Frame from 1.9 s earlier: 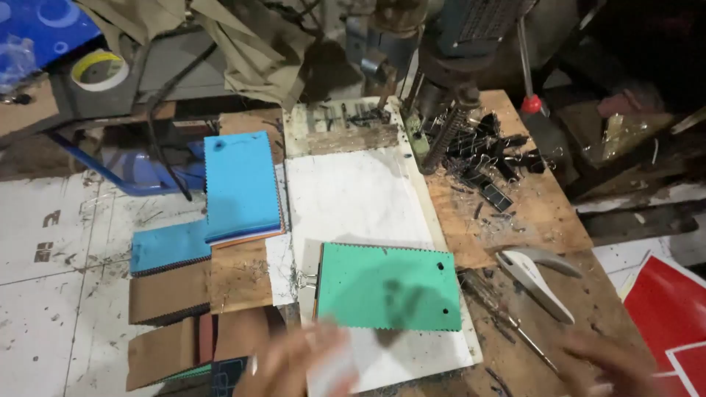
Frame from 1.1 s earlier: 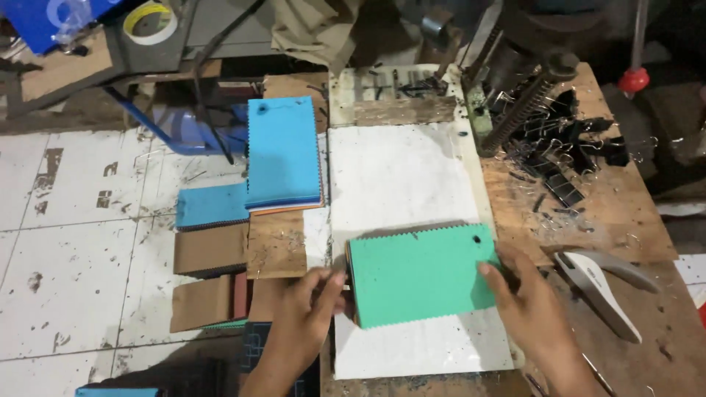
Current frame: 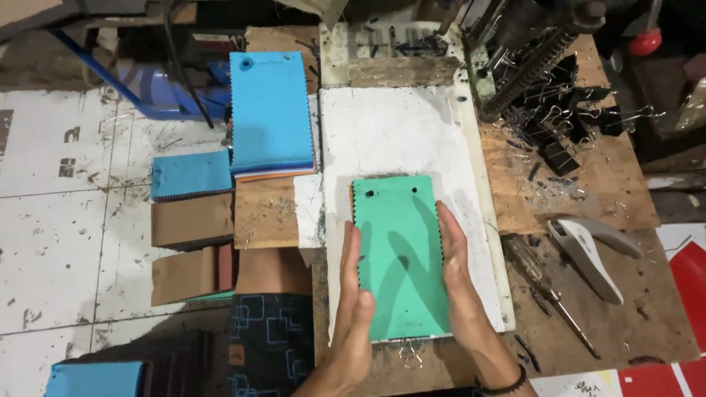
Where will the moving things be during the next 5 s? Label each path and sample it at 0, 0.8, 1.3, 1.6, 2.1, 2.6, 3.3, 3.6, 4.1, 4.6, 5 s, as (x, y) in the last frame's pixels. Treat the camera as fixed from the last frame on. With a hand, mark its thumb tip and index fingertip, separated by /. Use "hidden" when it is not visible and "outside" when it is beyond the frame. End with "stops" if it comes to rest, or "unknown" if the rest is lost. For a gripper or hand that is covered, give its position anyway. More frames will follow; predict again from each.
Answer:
fabric swatch book with green and blue faces: (399, 259) (406, 260) (405, 263) (405, 263) (405, 263) (405, 263) (400, 264) (405, 267) (407, 266) (301, 125) (257, 87)
black binder clip: (409, 350) (413, 354) (522, 342) (533, 310) hidden hidden (531, 296) (531, 296) hidden hidden hidden
left hand: (363, 292)/(352, 231) (450, 318)/(444, 247) (448, 317)/(443, 251) (393, 265)/(398, 235) (384, 253)/(371, 227) (382, 245)/(367, 221) (368, 292)/(345, 254) (385, 270)/(375, 267) (373, 262)/(359, 262) (258, 124)/(264, 108) (212, 71)/(222, 76)
right hand: (454, 261)/(442, 207) (412, 342)/(395, 355) (508, 379)/(490, 378) (541, 304)/(559, 311) (381, 210)/(366, 197) (381, 196)/(367, 192) (432, 264)/(441, 260) (428, 267)/(451, 256) (442, 284)/(442, 266) (316, 131)/(343, 119) (281, 81)/(307, 83)

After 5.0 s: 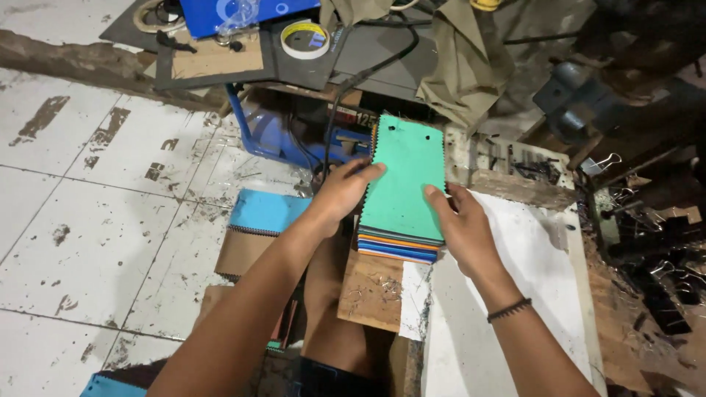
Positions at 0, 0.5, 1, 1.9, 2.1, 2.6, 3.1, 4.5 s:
left hand: (380, 165)/(371, 163) (382, 175)/(371, 173) (393, 199)/(363, 176) (347, 221)/(362, 211) (359, 254)/(359, 235) (361, 258)/(361, 249) (365, 262)/(365, 248) (368, 242)/(369, 234)
right hand: (434, 187)/(444, 188) (432, 194)/(446, 193) (446, 207)/(448, 193) (386, 276)/(381, 220) (393, 260)/(385, 211) (394, 245)/(395, 207) (395, 242)/(397, 207) (383, 245)/(395, 209)

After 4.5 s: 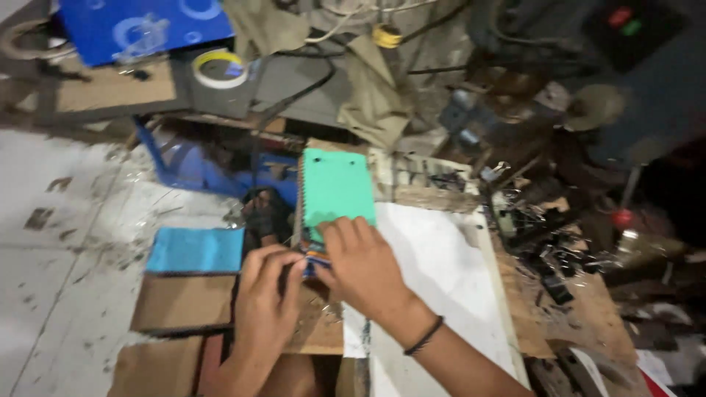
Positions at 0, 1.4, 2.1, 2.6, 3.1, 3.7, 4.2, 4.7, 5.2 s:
fabric swatch book with green and blue faces: (336, 201) (372, 219) (335, 207) (335, 215) (331, 209) (343, 205) stops
left hand: (299, 265)/(301, 256) (313, 212)/(287, 219) (321, 147)/(307, 139) (325, 155)/(308, 141) (283, 176)/(287, 164) (309, 200)/(287, 188) (255, 238)/(275, 210) (148, 324)/(142, 325) (142, 323)/(129, 313)
right hand: (316, 265)/(323, 228) (426, 184)/(425, 203) (384, 250)/(378, 255) (371, 265)/(359, 269) (406, 235)/(394, 222) (358, 229)/(363, 203) (357, 230)/(378, 195) (176, 300)/(187, 287) (230, 303)/(234, 303)

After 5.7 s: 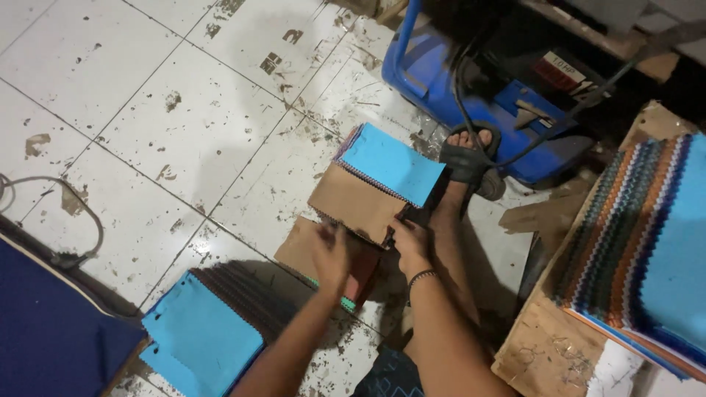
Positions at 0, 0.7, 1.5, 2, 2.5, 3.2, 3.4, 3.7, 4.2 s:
tan-topped fabric swatch bundle: (356, 204) (358, 205) outside outside outside outside outside outside outside
left hand: (343, 229)/(330, 224) (335, 187)/(345, 195) unknown
right hand: (391, 218)/(391, 226) (381, 215)/(390, 213) outside outside outside outside outside outside outside

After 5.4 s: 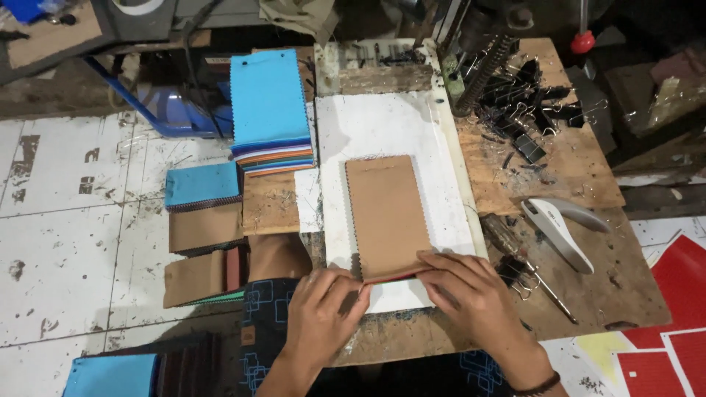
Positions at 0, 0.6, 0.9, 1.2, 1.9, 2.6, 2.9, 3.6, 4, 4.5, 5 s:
blue-topped fabric swatch bundle: (202, 183) (202, 183) (202, 183) (202, 183) (202, 183) (202, 183) (198, 183) (202, 178) (198, 179) (138, 176) (245, 182)
left hand: (368, 287)/(358, 288) (369, 298)/(372, 278) (367, 288)/(370, 271) (368, 280)/(370, 264) (353, 276)/(355, 250) (163, 226)/(160, 225) (175, 198)/(165, 198) (178, 185)/(167, 183) (177, 169)/(153, 167) (149, 178)/(123, 167) (269, 226)/(245, 195)
right hand: (426, 288)/(422, 274) (431, 286)/(429, 270) (426, 284)/(426, 269) (427, 276)/(426, 261) (415, 255)/(421, 242) (164, 202)/(167, 200) (208, 185)/(206, 182) (211, 187)/(205, 179) (184, 159)/(180, 158) (100, 138)/(89, 120) (188, 135)/(232, 124)

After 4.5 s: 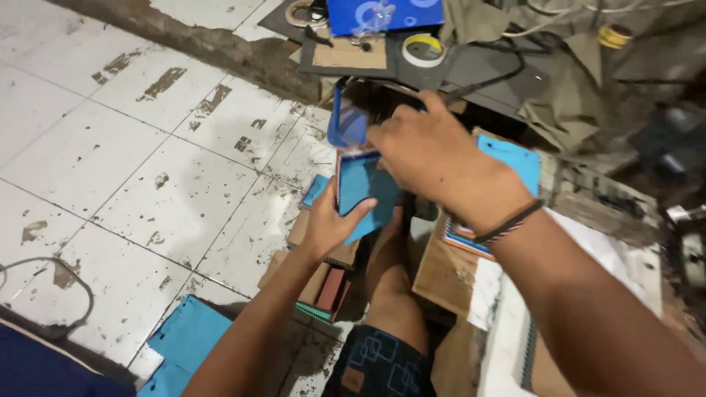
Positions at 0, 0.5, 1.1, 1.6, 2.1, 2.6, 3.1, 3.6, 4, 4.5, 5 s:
blue-topped fabric swatch bundle: (367, 196) (527, 284) (585, 338) (585, 334) (585, 334) (604, 336) (614, 340) stops
left hand: (375, 202)/(355, 181) (512, 329)/(482, 278) (630, 369)/(593, 343) (584, 364)/(547, 342) (568, 361)/(538, 357) (576, 380)/(552, 341) outside/(585, 390) outside outside (577, 394)/outside outside
right hand: (383, 162)/(381, 144) (630, 271)/(674, 282) (609, 268)/(588, 261) (605, 269)/(583, 260) (597, 260)/(581, 263) (657, 311)/(648, 294) outside outside outside outside outside

